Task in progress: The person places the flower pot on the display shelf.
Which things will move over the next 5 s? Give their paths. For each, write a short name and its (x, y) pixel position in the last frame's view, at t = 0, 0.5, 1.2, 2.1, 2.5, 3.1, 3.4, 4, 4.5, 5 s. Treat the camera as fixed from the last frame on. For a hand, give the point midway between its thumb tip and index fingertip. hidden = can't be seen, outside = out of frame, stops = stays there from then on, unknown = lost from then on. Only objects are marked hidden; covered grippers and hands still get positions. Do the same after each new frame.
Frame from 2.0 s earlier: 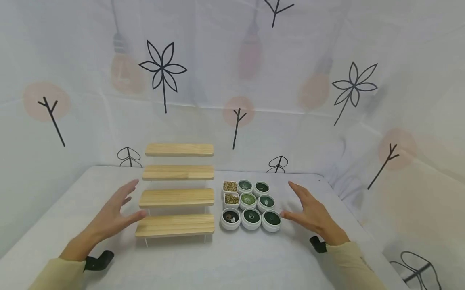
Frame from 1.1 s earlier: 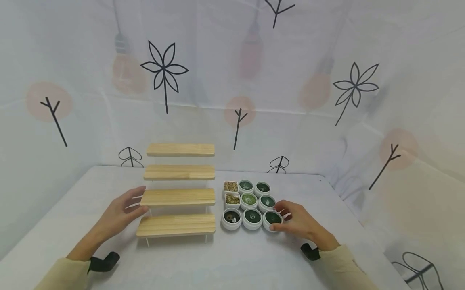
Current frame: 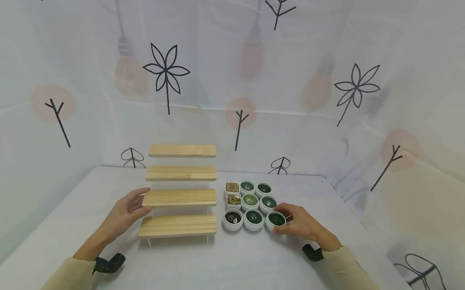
round white pot with dark green inside: (276, 222) (279, 214) (265, 190) (223, 164) (203, 153) (177, 143) (170, 142) stops
right hand: (279, 222) (283, 215) (268, 189) (227, 164) (207, 153) (181, 141) (174, 140) (173, 139) (178, 139) (200, 149)

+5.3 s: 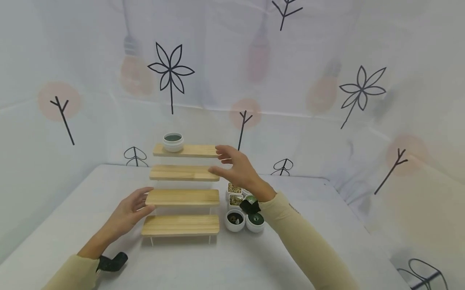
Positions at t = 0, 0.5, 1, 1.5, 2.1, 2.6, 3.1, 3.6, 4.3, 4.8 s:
round white pot with glossy green inside: (255, 222) (255, 222) (255, 222) (255, 222) (255, 222) (256, 222) (256, 222) (257, 222) (258, 212) (248, 196)
right hand: (218, 158) (240, 176) (255, 193) (262, 208) (261, 214) (260, 219) (261, 221) (261, 220) (262, 211) (252, 195)

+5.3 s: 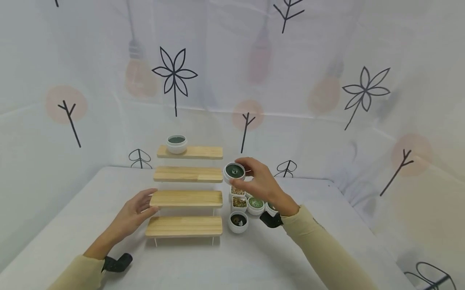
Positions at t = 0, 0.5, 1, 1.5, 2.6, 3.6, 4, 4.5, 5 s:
round white pot with glossy green inside: (234, 172) (220, 151) (208, 143) (200, 143) stops
right hand: (239, 172) (224, 150) (213, 141) (204, 140) (202, 141) (231, 149) (242, 162) (248, 184) (247, 203)

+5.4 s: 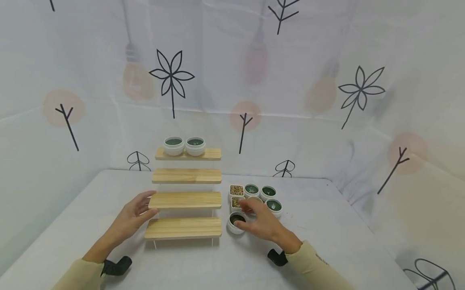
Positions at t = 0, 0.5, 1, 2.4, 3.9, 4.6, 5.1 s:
round white pot with dark brown inside: (237, 223) (237, 223) (237, 223) (241, 218) (226, 154) (216, 147) (213, 146)
right hand: (243, 215) (242, 220) (242, 222) (245, 219) (231, 153) (222, 144) (219, 143)

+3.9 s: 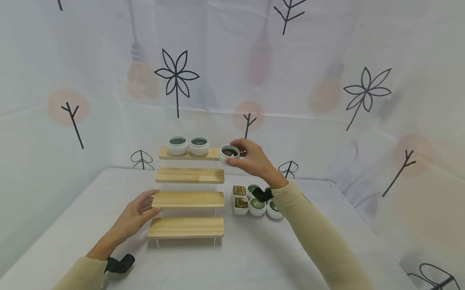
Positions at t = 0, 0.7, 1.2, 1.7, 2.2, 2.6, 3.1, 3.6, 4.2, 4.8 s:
round white pot with dark brown inside: (230, 154) (220, 147) stops
right hand: (234, 153) (225, 144) (223, 143) (223, 142) (235, 150) (249, 163) (264, 179) (275, 192) (281, 200) (281, 205)

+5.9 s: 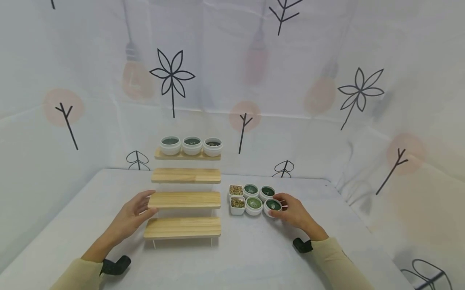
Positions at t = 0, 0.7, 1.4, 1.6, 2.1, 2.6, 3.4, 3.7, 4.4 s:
round white pot with green, pale-flecked inside: (272, 208) (270, 198) (243, 179) (232, 175) (207, 169) (187, 168) (170, 168) stops
right hand: (278, 206) (275, 197) (246, 179) (236, 175) (211, 169) (189, 166) (174, 168) (173, 167) (186, 169)

